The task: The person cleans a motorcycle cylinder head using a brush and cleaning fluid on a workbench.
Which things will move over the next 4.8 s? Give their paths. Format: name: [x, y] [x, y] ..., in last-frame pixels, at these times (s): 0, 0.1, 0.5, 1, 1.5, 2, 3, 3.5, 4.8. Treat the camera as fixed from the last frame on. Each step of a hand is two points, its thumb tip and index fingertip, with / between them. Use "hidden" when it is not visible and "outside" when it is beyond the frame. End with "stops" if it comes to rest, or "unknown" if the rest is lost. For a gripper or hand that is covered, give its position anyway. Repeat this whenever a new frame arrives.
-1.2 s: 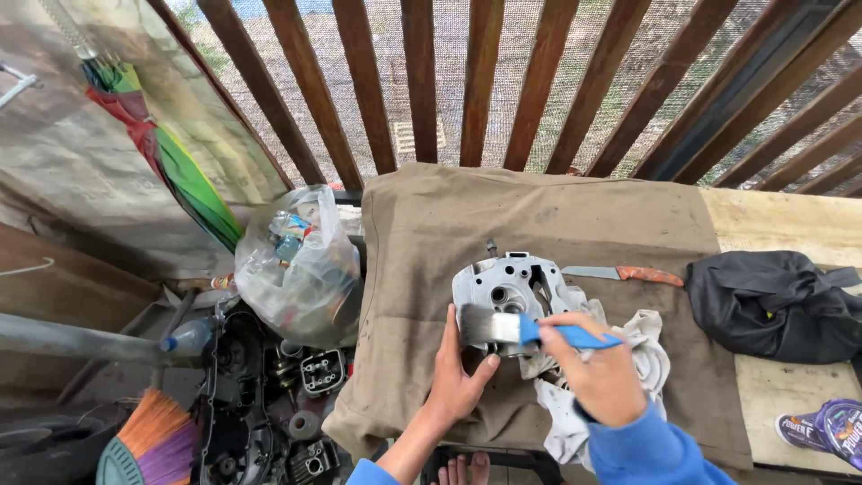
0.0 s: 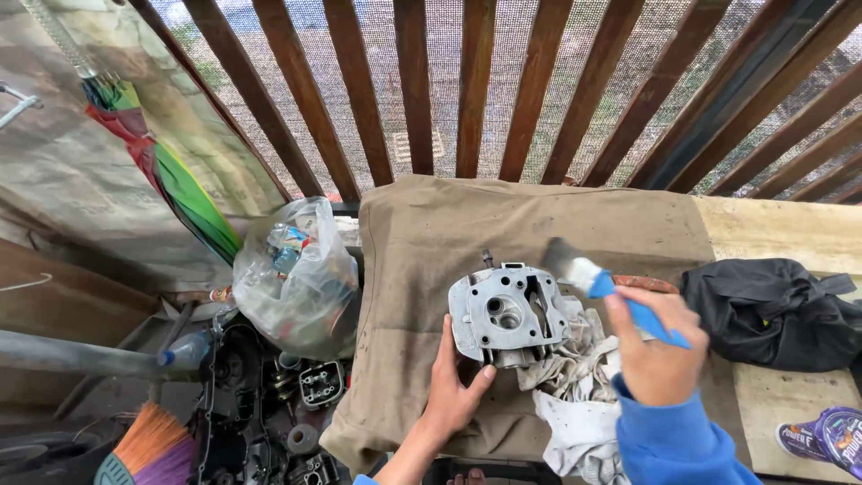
blue-handled paintbrush: [603, 286] [554, 308] [596, 301] [618, 349] [596, 349] [527, 327] [604, 321] [579, 346] [549, 305]
right hand: [607, 303]/[618, 293] [568, 320]/[577, 305] [599, 314]/[607, 305] [625, 350]/[632, 348] [601, 352]/[606, 348] [537, 346]/[541, 329] [613, 329]/[615, 325] [588, 354]/[591, 348] [542, 335]/[548, 323]

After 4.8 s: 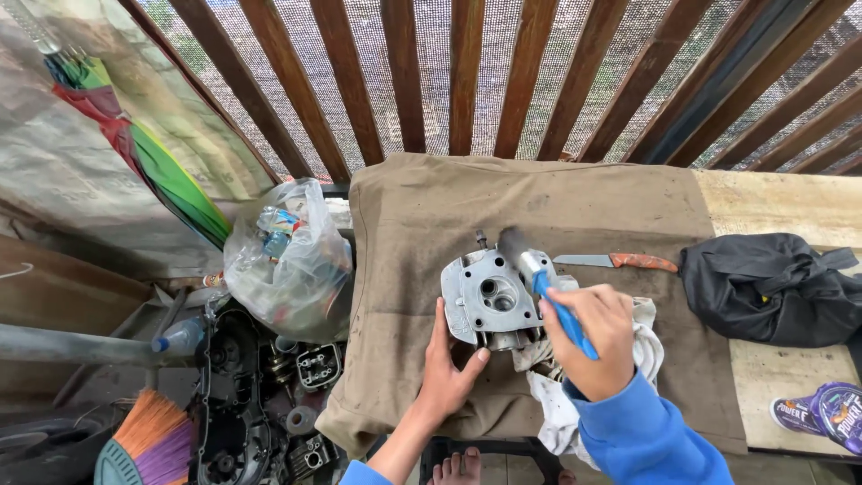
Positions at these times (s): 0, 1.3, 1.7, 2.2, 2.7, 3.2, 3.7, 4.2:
blue-handled paintbrush: [544, 287] [554, 292] [549, 341] [573, 364] [610, 350] [649, 339] [613, 346] [530, 340]
right hand: [537, 317]/[543, 305] [553, 331]/[556, 317] [562, 368]/[564, 361] [584, 384]/[579, 380] [636, 362]/[625, 360] [675, 360]/[665, 355] [640, 360]/[632, 357] [564, 341]/[564, 339]

